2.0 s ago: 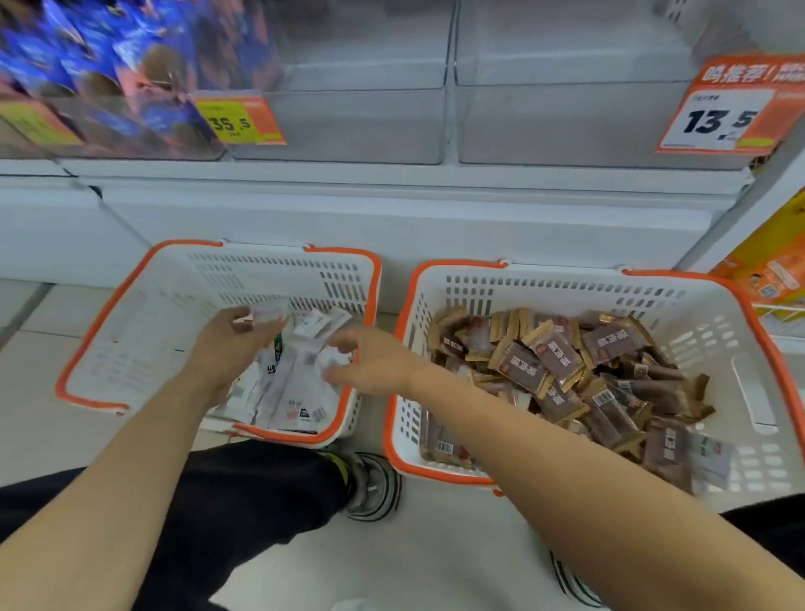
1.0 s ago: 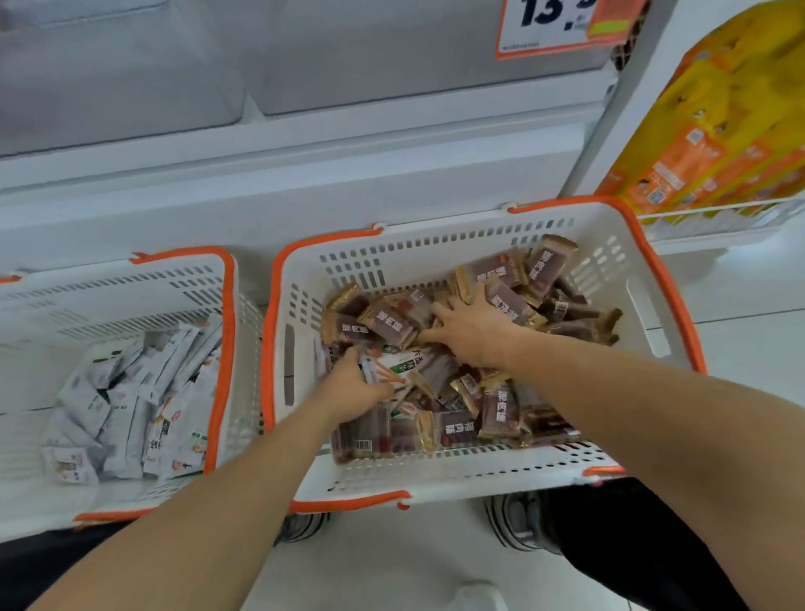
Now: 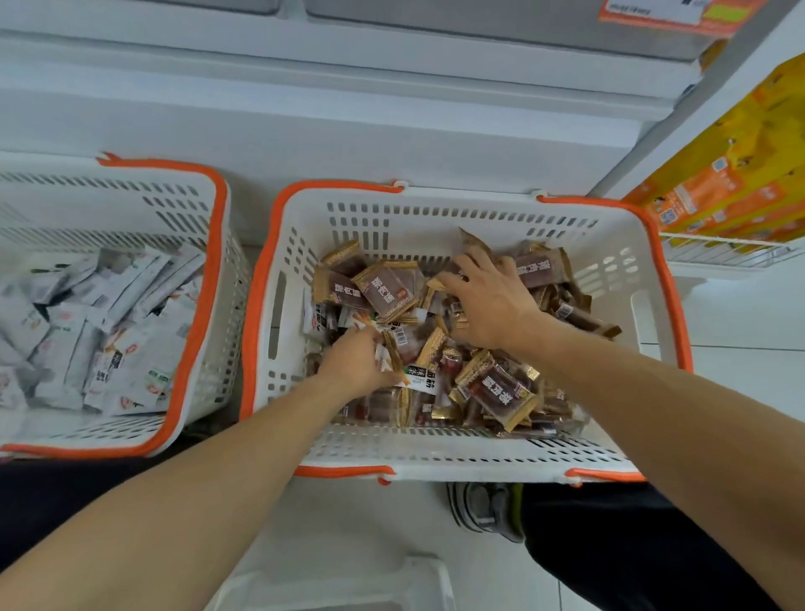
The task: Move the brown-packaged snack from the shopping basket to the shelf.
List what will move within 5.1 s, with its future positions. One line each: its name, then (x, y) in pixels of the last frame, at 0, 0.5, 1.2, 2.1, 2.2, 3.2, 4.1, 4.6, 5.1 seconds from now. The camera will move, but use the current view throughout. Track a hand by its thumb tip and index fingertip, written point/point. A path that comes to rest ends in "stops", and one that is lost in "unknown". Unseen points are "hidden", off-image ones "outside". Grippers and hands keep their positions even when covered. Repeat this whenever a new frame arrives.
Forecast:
white snack packet: (405, 372) (360, 341) (370, 368) (367, 361) (362, 366) (401, 364) (371, 319) (219, 285) hidden
bunch of white snack packets: hidden hidden (379, 310) (379, 310) (379, 310) (390, 284) (428, 242) (302, 229) hidden
left hand: (406, 380)/(379, 342) (349, 321)/(345, 317) (347, 361)/(347, 349) (353, 315)/(356, 352) (355, 318)/(353, 350) (390, 358)/(370, 324) (367, 293)/(350, 278) (199, 253)/(184, 252) (45, 266)/(49, 261)
right hand: (448, 330)/(442, 275) (396, 298)/(398, 258) (372, 298)/(351, 262) (460, 332)/(446, 296) (415, 343)/(401, 301) (412, 318)/(409, 263) (431, 256)/(444, 233) (312, 237)/(329, 215) (215, 262)/(221, 243)

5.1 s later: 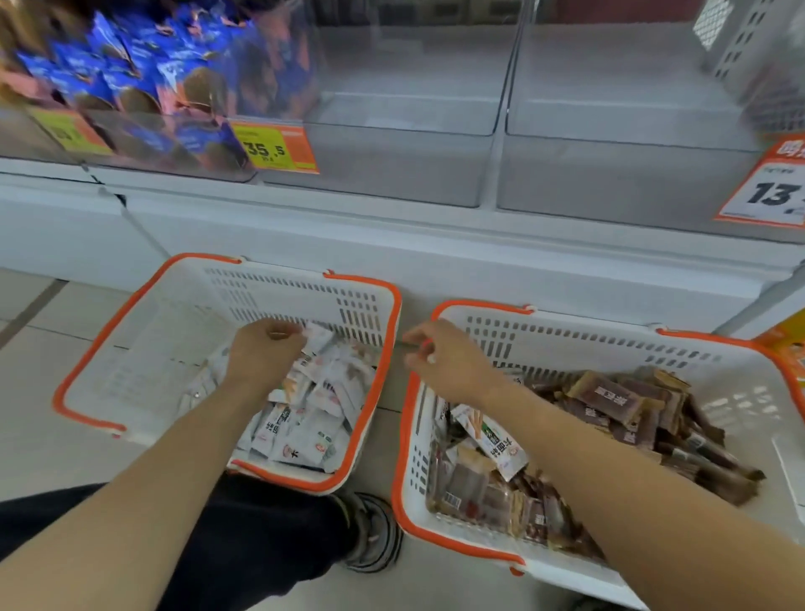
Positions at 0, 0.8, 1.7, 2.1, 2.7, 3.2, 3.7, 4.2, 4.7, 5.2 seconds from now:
bunch of white snack packets: hidden hidden (480, 434) (464, 382) (327, 371) (304, 390) hidden hidden hidden hidden
white snack packet: hidden (502, 413) (517, 397) (526, 336) (383, 363) hidden hidden hidden hidden hidden
white snack packet: hidden hidden hidden (506, 420) (491, 518) (491, 518) (494, 501) (574, 436) (574, 425) (481, 374)
white snack packet: hidden hidden hidden hidden hidden hidden hidden hidden (496, 453) (445, 428)
left hand: (303, 339)/(302, 336) (499, 432)/(494, 372) (497, 425)/(496, 404) (476, 362)/(466, 351) (335, 337)/(319, 327) (310, 369)/(306, 358) (462, 448)/(459, 447) (512, 488)/(499, 455) (499, 441)/(489, 439) (476, 371)/(475, 364)
right hand: (404, 350)/(405, 337) (506, 446)/(509, 380) (516, 425)/(524, 373) (512, 355)/(518, 337) (372, 390)/(373, 359) (412, 381)/(414, 370) (504, 521)/(508, 497) (561, 457)/(571, 441) (558, 438)/(563, 429) (474, 399)/(483, 381)

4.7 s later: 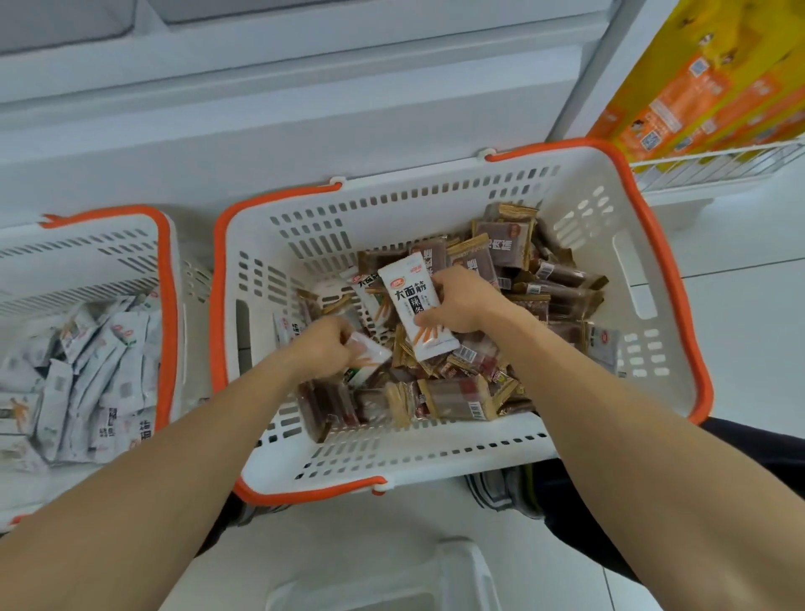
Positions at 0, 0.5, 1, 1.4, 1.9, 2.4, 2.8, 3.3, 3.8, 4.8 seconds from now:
white snack packet: (418, 306) (258, 305) (89, 384) outside hidden hidden hidden hidden hidden hidden
white snack packet: (365, 355) (262, 375) (113, 463) (72, 421) hidden hidden hidden hidden hidden hidden
white snack packet: (287, 329) (289, 332) (291, 335) (104, 262) hidden hidden hidden hidden hidden hidden
white snack packet: (366, 292) (366, 292) (366, 292) (366, 292) (366, 292) (366, 292) (355, 278) (370, 267) (373, 280) (426, 303)
left hand: (364, 343)/(354, 344) (276, 292)/(275, 282) (132, 352)/(130, 351) (27, 318)/(44, 326) (15, 347)/(13, 333) (355, 315)/(345, 300) (360, 271)/(350, 269) (376, 262)/(367, 278) (368, 241)/(360, 275) (428, 295)/(413, 310)
right hand: (418, 318)/(422, 307) (286, 327)/(302, 296) (285, 360)/(280, 322) (39, 233)/(65, 204) (255, 294)/(258, 279) (407, 318)/(390, 266) (398, 300)/(423, 317) (442, 320)/(431, 272) (410, 337)/(424, 289) (444, 381)/(442, 334)

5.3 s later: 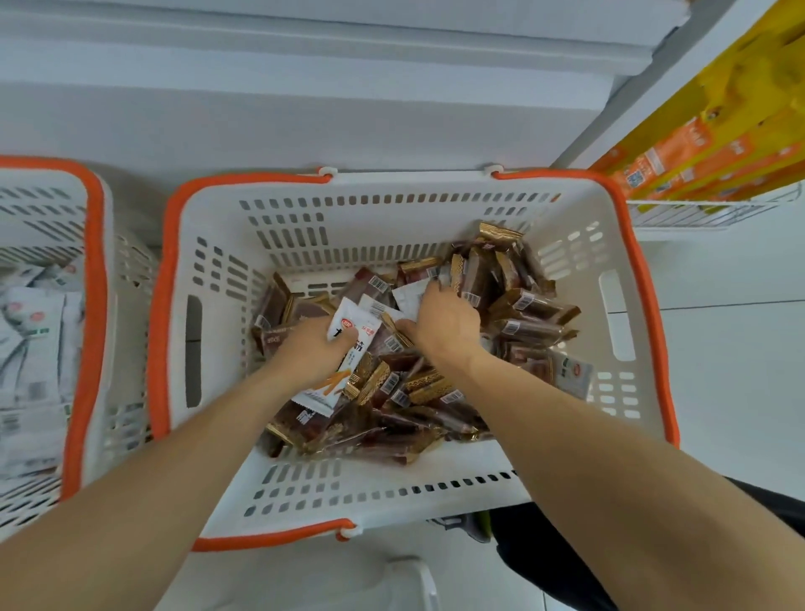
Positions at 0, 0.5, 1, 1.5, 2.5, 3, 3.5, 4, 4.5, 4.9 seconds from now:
white snack packet: (340, 355) (331, 348) (313, 311) outside hidden hidden hidden hidden hidden hidden
bunch of white snack packets: (411, 299) (405, 307) (399, 260) outside hidden hidden hidden hidden hidden hidden
handful of brown snack packets: (475, 275) (475, 275) (475, 275) (475, 275) (480, 276) (432, 264) (332, 301) hidden hidden hidden
left hand: (355, 325)/(341, 353) (345, 316)/(346, 331) (314, 269)/(324, 295) outside (405, 370)/(401, 372) (385, 320)/(380, 312) (323, 358)/(302, 295) (419, 343)/(403, 280) (444, 349)/(440, 305) (429, 359)/(432, 332)
right hand: (400, 317)/(436, 282) (399, 324)/(424, 292) (412, 247)/(428, 237) (71, 346)/(85, 293) (453, 330)/(501, 243) (447, 283)/(453, 255) (402, 320)/(419, 269) (413, 372)/(403, 293) (441, 374)/(450, 359) (430, 339)/(444, 275)

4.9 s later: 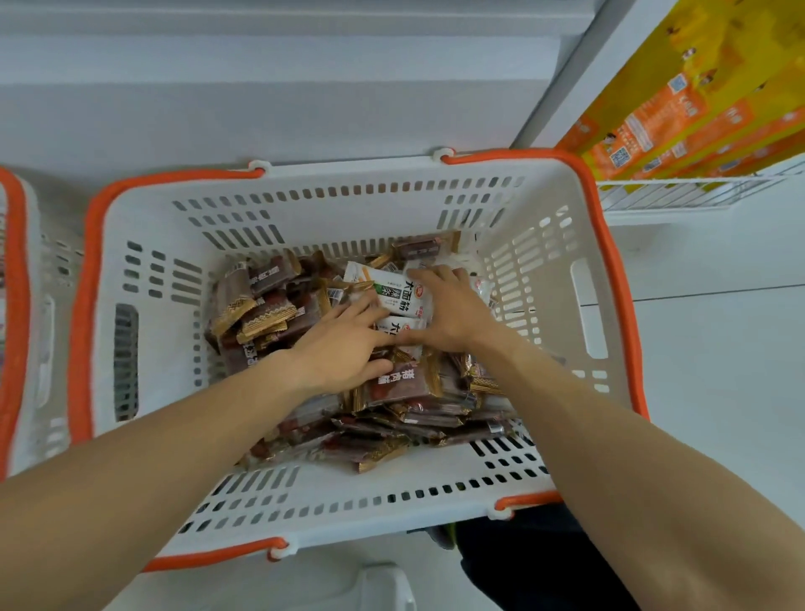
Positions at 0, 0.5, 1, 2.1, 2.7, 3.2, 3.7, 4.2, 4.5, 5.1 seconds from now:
bunch of white snack packets: (384, 290) (417, 294) (366, 257) (159, 270) outside hidden hidden hidden hidden hidden
bunch of white snack packets: (449, 284) (439, 283) (430, 282) (268, 199) outside hidden hidden hidden hidden hidden
left hand: (394, 360)/(401, 331) (407, 310)/(397, 259) (366, 267)/(354, 250) (193, 279)/(201, 247) outside (79, 299)/(82, 289) (432, 356)/(429, 305) (432, 378)/(413, 358) (429, 383)/(416, 321) (418, 388)/(410, 360)
right hand: (396, 338)/(414, 270) (412, 283)/(407, 268) (433, 306)/(468, 265) (301, 199)/(311, 142) outside (390, 291)/(402, 286) (429, 369)/(435, 339) (452, 387)/(448, 306) (456, 375)/(457, 327) (456, 401)/(471, 379)

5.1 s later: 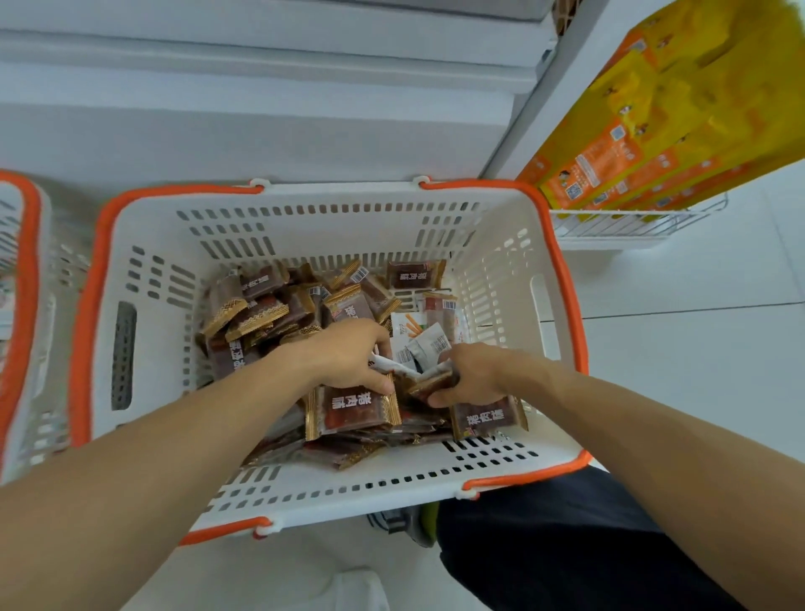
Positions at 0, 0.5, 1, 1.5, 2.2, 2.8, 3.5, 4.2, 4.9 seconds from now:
bunch of white snack packets: (394, 365) (288, 312) (274, 334) (294, 338) (249, 298) outside hidden hidden hidden
bunch of white snack packets: hidden hidden (302, 386) (364, 362) (324, 296) outside hidden hidden hidden
white snack packet: hidden hidden hidden hidden hidden (393, 371) (393, 371) (418, 352) (381, 329)
white snack packet: (495, 365) (495, 365) (495, 365) (495, 365) (495, 365) (495, 365) (495, 365) (495, 365) (470, 348)
left hand: (395, 386)/(389, 363) (285, 324)/(294, 312) (273, 375)/(271, 333) (302, 345)/(291, 341) (253, 308)/(250, 297) outside (377, 368)/(374, 355) (416, 356)/(403, 329) (390, 344)/(368, 332)
right hand: (430, 401)/(444, 381) (295, 373)/(328, 361) (299, 396)/(305, 367) (337, 365)/(374, 356) (321, 293)/(314, 272) outside (440, 374)/(436, 299) (450, 325)/(450, 283) (507, 384)/(468, 325)

